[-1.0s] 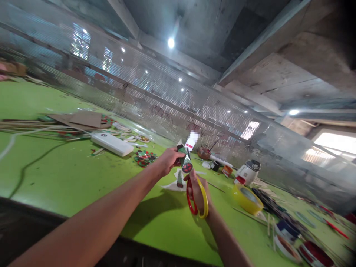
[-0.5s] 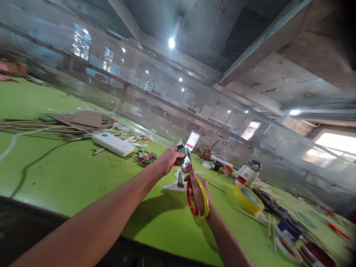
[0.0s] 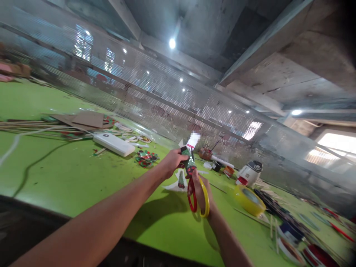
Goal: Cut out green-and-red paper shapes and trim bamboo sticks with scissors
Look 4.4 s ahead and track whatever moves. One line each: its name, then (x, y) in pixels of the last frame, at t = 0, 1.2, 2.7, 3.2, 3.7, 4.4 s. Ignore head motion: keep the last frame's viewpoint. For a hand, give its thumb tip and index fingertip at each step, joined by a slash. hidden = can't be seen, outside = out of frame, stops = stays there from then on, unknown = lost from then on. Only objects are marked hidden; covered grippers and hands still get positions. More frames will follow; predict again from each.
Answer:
green paper cutout with red round end: (188, 161) (182, 161) (175, 161) (183, 163) (188, 163) (190, 161)
left hand: (190, 157)/(190, 155) (186, 158)/(187, 156) (182, 158)/(181, 158) (187, 160)/(185, 157) (187, 158)/(186, 159) (190, 157)/(189, 158)

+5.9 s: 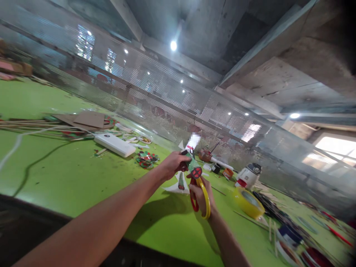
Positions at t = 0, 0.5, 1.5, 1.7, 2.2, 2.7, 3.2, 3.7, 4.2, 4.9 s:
green paper cutout with red round end: (192, 165) (190, 164) (185, 165) (185, 165) (181, 163) (178, 161) (175, 162) (182, 163) (193, 166) (190, 166)
left hand: (192, 160)/(189, 161) (191, 159)/(189, 159) (188, 158)/(190, 158) (189, 158)/(190, 158) (188, 157)/(189, 156) (186, 156)/(185, 157) (185, 159)/(183, 160) (187, 156)/(188, 154) (192, 160)/(192, 159) (190, 161)/(189, 159)
right hand: (190, 186)/(188, 180) (191, 186)/(191, 184) (192, 188)/(194, 189) (192, 188)/(191, 186) (192, 189)/(187, 182) (193, 190)/(186, 181) (193, 190)/(186, 183) (190, 187)/(187, 181) (189, 183)/(187, 180) (189, 185)/(190, 185)

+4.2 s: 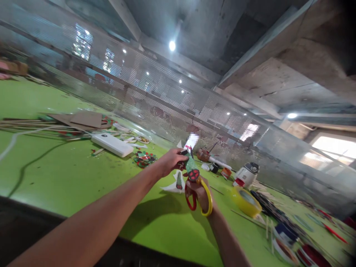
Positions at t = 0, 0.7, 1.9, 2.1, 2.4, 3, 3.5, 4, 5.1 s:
green paper cutout with red round end: (190, 165) (188, 165) (185, 166) (185, 166) (186, 167) (187, 167) (186, 167) (181, 166) (180, 169)
right hand: (187, 183)/(185, 180) (186, 184)/(188, 184) (187, 186)/(188, 184) (187, 186)/(188, 185) (187, 187)/(188, 185) (188, 188)/(189, 186) (188, 187)/(186, 183) (189, 187)/(185, 180) (188, 185)/(185, 177)

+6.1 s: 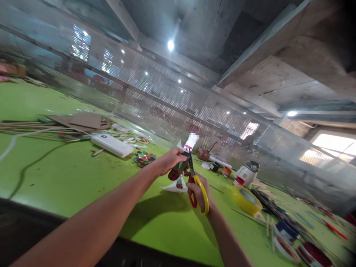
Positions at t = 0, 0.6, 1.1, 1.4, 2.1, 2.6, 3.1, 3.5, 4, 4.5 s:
green paper cutout with red round end: (179, 168) (178, 168) (180, 169) (181, 168) (181, 169) (176, 168) (171, 167) (171, 166) (186, 171) (191, 173)
left hand: (189, 159)/(189, 158) (189, 160)/(190, 160) (190, 160)/(190, 160) (191, 161)/(191, 162) (190, 162)/(191, 162) (188, 162)/(188, 162) (183, 163)/(183, 164) (183, 161)/(182, 164) (190, 160)/(190, 161) (192, 160)/(191, 162)
right hand: (189, 185)/(185, 177) (188, 183)/(185, 175) (187, 182)/(185, 174) (186, 183)/(187, 180) (188, 181)/(190, 180) (187, 181)/(184, 176) (187, 185)/(184, 178) (187, 184)/(184, 178) (189, 177)/(186, 180) (189, 175)/(184, 172)

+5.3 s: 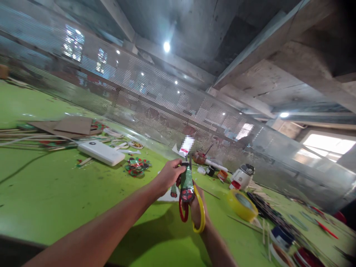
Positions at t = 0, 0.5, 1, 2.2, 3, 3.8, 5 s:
scissors with red and yellow handles: (192, 194) (191, 196) hidden (193, 183) (220, 198) (223, 202) (223, 202)
green paper cutout with red round end: (187, 183) (188, 183) (187, 184) (177, 180) (181, 191) stops
left hand: (187, 169)/(185, 171) (188, 169)/(185, 172) (189, 170)/(186, 172) (188, 165)/(187, 167) (199, 178)/(200, 184) (200, 179)/(204, 187) (199, 180)/(202, 187)
right hand: (190, 179)/(180, 181) (188, 180)/(180, 189) unknown

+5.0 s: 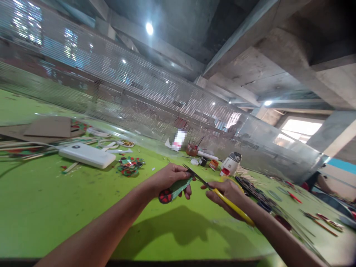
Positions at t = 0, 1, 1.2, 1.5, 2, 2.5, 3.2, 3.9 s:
scissors with red and yellow handles: (215, 191) (218, 179) (209, 179) (203, 178) (197, 182) (209, 174) (217, 181) (215, 216)
green paper cutout with red round end: (175, 188) (180, 188) (183, 188) (188, 186) (179, 185) (179, 194) (193, 167) (186, 163)
left hand: (192, 175)/(195, 181) (193, 174)/(196, 176) (192, 172)/(192, 171) (189, 167)/(186, 168) (193, 171)/(191, 169) (198, 187)/(196, 173) (189, 162)/(189, 168) (195, 171)/(192, 177)
right hand: (207, 193)/(203, 193) (208, 179)/(206, 169) (198, 177)/(199, 166) (190, 178)/(194, 166) (186, 178)/(187, 172) (199, 176)/(199, 164) (209, 171)/(212, 165) (203, 211)/(202, 207)

